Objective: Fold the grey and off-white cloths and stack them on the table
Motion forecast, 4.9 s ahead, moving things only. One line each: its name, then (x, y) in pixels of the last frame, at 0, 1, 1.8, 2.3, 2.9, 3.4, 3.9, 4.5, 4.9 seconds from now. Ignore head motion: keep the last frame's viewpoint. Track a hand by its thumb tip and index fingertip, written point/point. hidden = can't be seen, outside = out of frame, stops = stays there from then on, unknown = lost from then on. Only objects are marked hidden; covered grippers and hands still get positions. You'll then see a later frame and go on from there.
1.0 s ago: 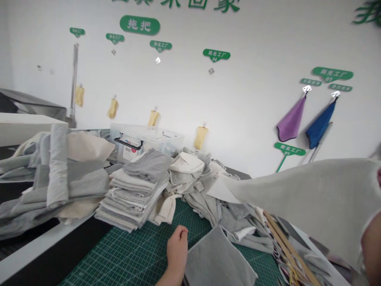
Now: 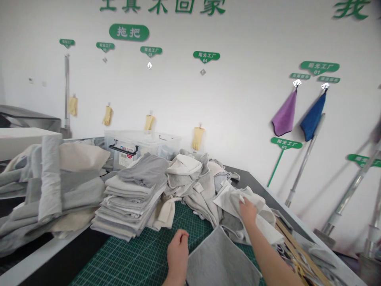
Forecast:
off-white cloth: (254, 222) (257, 230) stops
grey cloth with white hem: (220, 261) outside outside outside outside stops
left hand: (184, 236)/(189, 238) (198, 255)/(203, 251) (194, 260)/(194, 235) (200, 275)/(204, 250) (195, 262)/(202, 249) (195, 261)/(202, 250) (195, 259)/(202, 250) (195, 259)/(201, 248) (194, 257)/(201, 246)

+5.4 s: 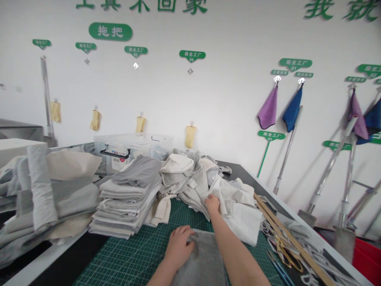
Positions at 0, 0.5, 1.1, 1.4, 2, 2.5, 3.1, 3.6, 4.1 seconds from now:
grey cloth with white hem: (201, 259) (201, 259) (201, 259) (201, 259) outside outside outside outside outside
pale grey-beige folded cloth: (197, 195) (201, 195) (205, 202) (222, 213) stops
left hand: (190, 243)/(195, 234) (190, 243)/(195, 234) (190, 243)/(194, 234) (190, 243)/(193, 234) (182, 238)/(184, 225) (184, 235)/(182, 220) (185, 230)/(187, 227) (189, 232)/(191, 232) (211, 268)/(214, 249)
right hand: (206, 196)/(208, 194) (213, 193)/(214, 187) (225, 220)/(224, 212) (231, 248)/(227, 238) (218, 253)/(223, 234) (219, 248)/(215, 244) (221, 245)/(218, 243) (224, 245)/(226, 228) (222, 255)/(215, 247)

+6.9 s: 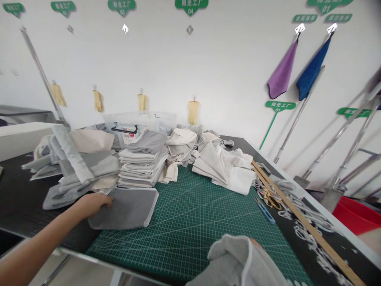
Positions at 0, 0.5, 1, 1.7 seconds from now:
grey cloth with white hem: hidden (223, 249) (228, 225) (199, 187)

